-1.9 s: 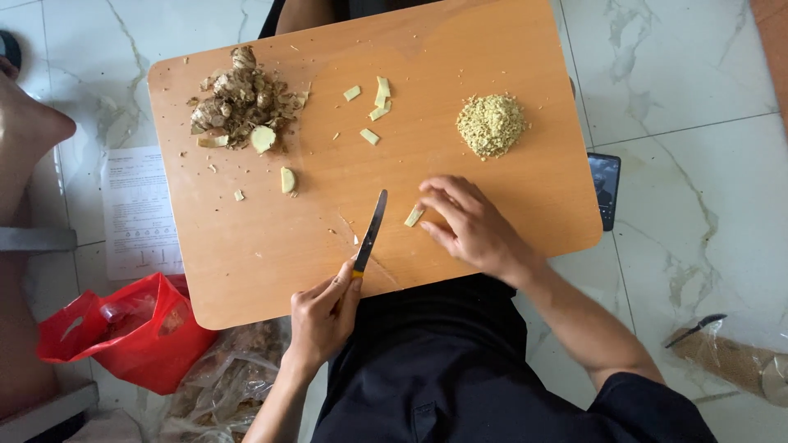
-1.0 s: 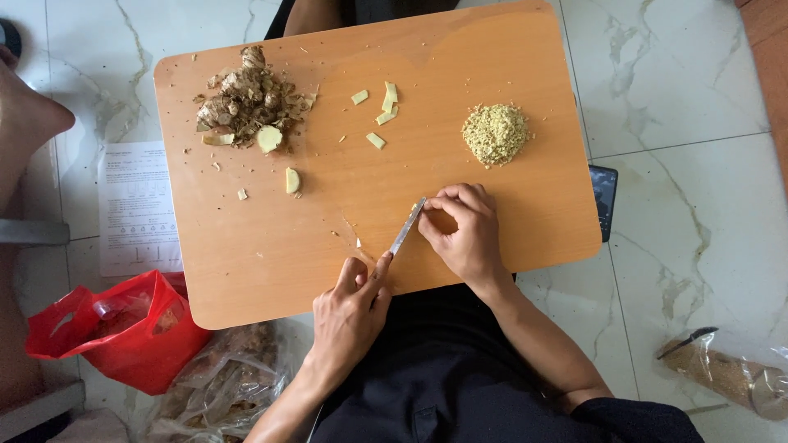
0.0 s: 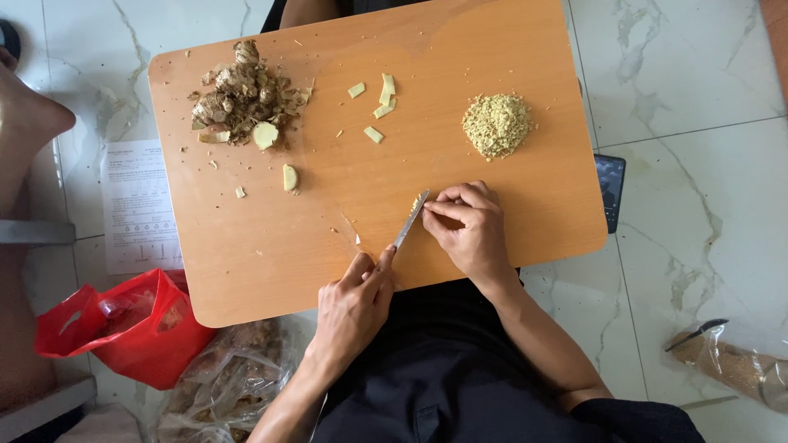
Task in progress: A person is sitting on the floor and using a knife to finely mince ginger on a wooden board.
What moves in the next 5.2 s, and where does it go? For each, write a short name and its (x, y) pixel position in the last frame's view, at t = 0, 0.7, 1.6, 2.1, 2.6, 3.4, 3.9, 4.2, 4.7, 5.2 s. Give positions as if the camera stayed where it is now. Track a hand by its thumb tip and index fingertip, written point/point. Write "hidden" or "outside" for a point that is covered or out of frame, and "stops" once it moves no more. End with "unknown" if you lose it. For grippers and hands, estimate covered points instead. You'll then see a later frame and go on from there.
left hand: (384, 273)/(398, 247) (385, 272)/(395, 247) (390, 261)/(401, 237) (390, 266)/(401, 243) (389, 273)/(398, 250) (392, 262)/(401, 239) (390, 276)/(400, 254) (398, 260)/(407, 237) (400, 267)/(409, 245) (396, 273)/(405, 251)

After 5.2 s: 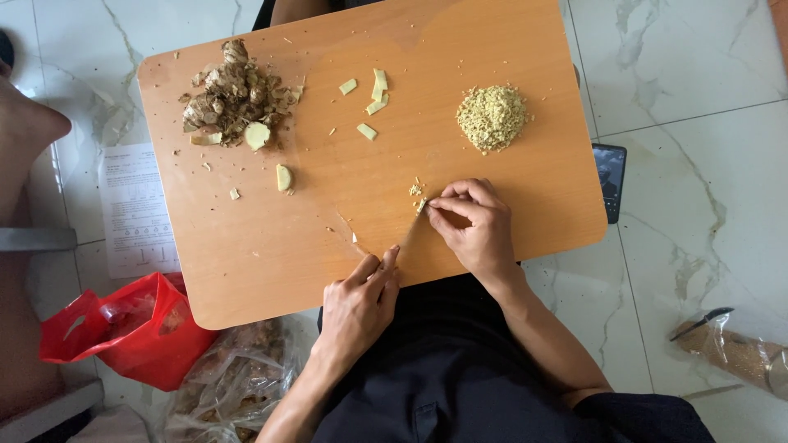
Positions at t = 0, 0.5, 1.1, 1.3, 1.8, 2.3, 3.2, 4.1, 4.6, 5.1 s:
small knife with yellow handle: (404, 244) (406, 239) (407, 239) (405, 244) (411, 234) (411, 236) (409, 242) (426, 211) (386, 214) (360, 189)
left hand: (392, 272)/(401, 249) (398, 267)/(405, 244) (398, 267)/(406, 242) (396, 273)/(404, 249) (401, 265)/(409, 240) (402, 268)/(410, 243) (397, 271)/(405, 247) (407, 241)/(430, 222) (370, 253)/(374, 227) (335, 198)/(349, 191)
right hand: (431, 208)/(432, 205) (433, 208)/(434, 205) (433, 205)/(435, 206) (433, 210)/(436, 207) (434, 208)/(436, 207) (435, 210)/(437, 208) (436, 210)/(438, 209) (467, 210)/(430, 201) (484, 154)/(488, 144) (401, 265)/(434, 198)

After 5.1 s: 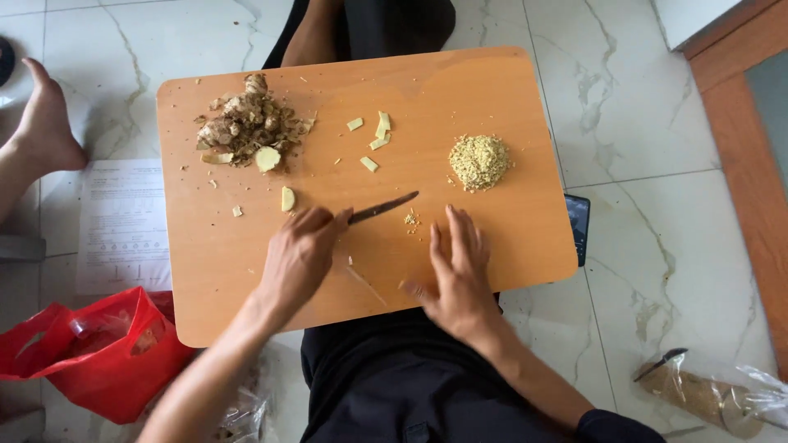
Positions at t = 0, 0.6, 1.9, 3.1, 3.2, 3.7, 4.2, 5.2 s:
small knife with yellow handle: (362, 215) (395, 260) (482, 177) (477, 178) (483, 179) (481, 182) (300, 243) (304, 247)
flat rectangular ginger slice: (369, 164) (369, 164) (369, 164) (369, 164) (369, 164) (369, 164) (369, 164) (400, 251)
left hand: (339, 222)/(351, 217) (384, 287)/(388, 270) (477, 206)/(477, 190) (474, 207)/(475, 194) (480, 209)/(481, 195) (475, 213)/(475, 198) (307, 268)/(274, 231) (308, 269)/(288, 241)
right hand: (399, 284)/(428, 227) (375, 293)/(429, 226) (579, 160)/(514, 131) (592, 153)/(511, 124) (600, 149)/(522, 120) (595, 135)/(511, 117) (426, 147)/(423, 137) (404, 252)/(402, 249)

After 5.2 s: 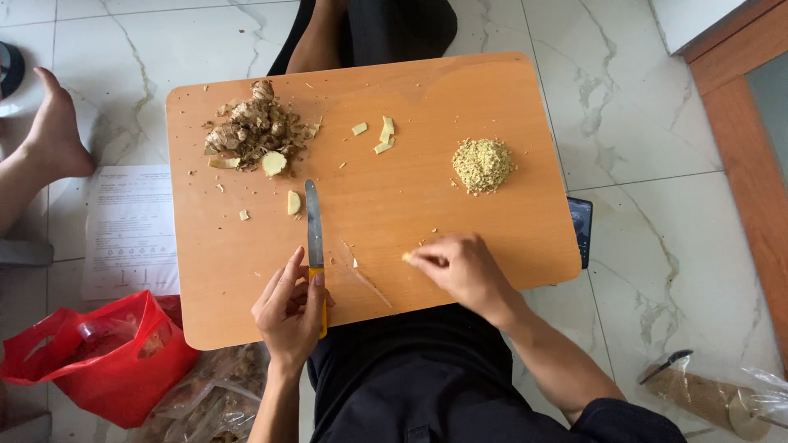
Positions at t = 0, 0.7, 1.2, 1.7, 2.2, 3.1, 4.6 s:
small knife with yellow handle: (315, 255) (318, 256) (320, 257) (322, 258) (329, 258) (387, 267) (387, 267)
flat rectangular ginger slice: (410, 258) (462, 226) (420, 253) (434, 246) (419, 227) (418, 234) (413, 236)
left hand: (318, 277)/(300, 248) (320, 278)/(302, 250) (321, 280)/(306, 252) (324, 279)/(309, 252) (340, 283)/(325, 257) (380, 297)/(385, 271) (382, 302)/(384, 273)
right hand: (413, 260)/(411, 256) (467, 231)/(467, 223) (429, 258)/(429, 253) (438, 245)/(434, 243) (422, 218)/(422, 205) (415, 262)/(424, 222) (415, 245)/(416, 240)

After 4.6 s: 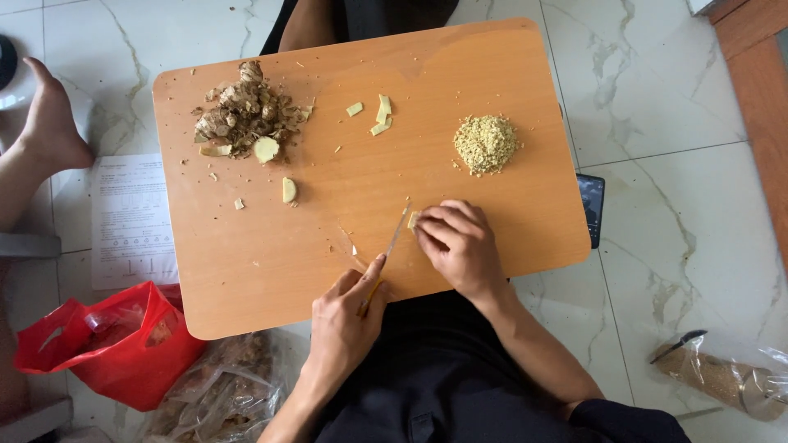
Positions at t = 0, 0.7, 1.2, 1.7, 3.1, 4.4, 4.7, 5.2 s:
small knife with yellow handle: (387, 253) (394, 262) (397, 260) (401, 246) (403, 244) (396, 264) (394, 265) (400, 252)
left hand: (382, 289)/(383, 260) (387, 297)/(389, 266) (387, 298)/(390, 264) (392, 285)/(395, 248) (392, 280)/(402, 250) (383, 305)/(388, 278) (385, 303)/(389, 275) (391, 290)/(394, 262)

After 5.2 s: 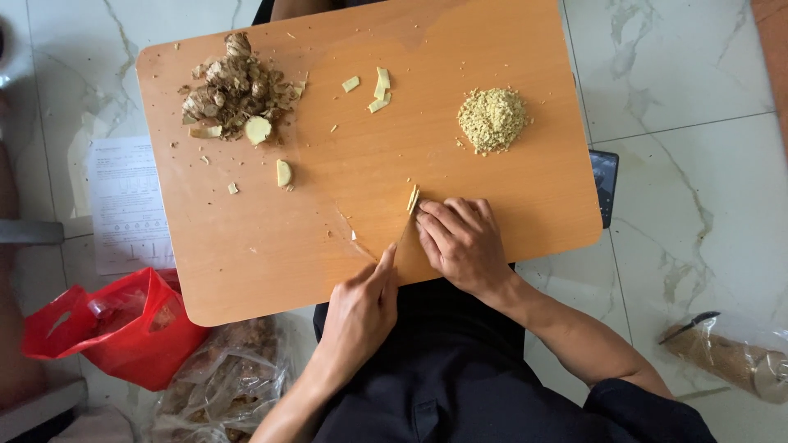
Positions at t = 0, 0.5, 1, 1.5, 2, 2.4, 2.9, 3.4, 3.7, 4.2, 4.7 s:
small knife with yellow handle: (400, 237) (396, 249) (399, 247) (400, 248) (403, 243) (400, 256) (373, 273) (350, 261) (361, 256) (402, 252) (407, 241)
flat rectangular ginger slice: (414, 199) (414, 203) (415, 203) (416, 203) (417, 202) (420, 207) (413, 210) (413, 212) (413, 209) (422, 213) (427, 212)
left hand: (390, 277)/(394, 247) (387, 286)/(391, 258) (391, 285)/(393, 256) (391, 285)/(394, 258) (394, 278)/(398, 249) (381, 287)/(392, 257) (352, 294)/(364, 277) (342, 287)/(344, 267) (355, 291)/(353, 263) (390, 286)/(395, 258) (397, 276)/(400, 251)
right hand: (420, 222)/(421, 214) (421, 223)/(421, 214) (424, 224)/(422, 213) (427, 226)/(423, 214) (431, 216)/(430, 206) (443, 220)/(426, 201) (420, 207)/(415, 202) (419, 218)/(403, 208) (418, 214)/(418, 209) (431, 217)/(433, 214) (432, 215)/(434, 212)

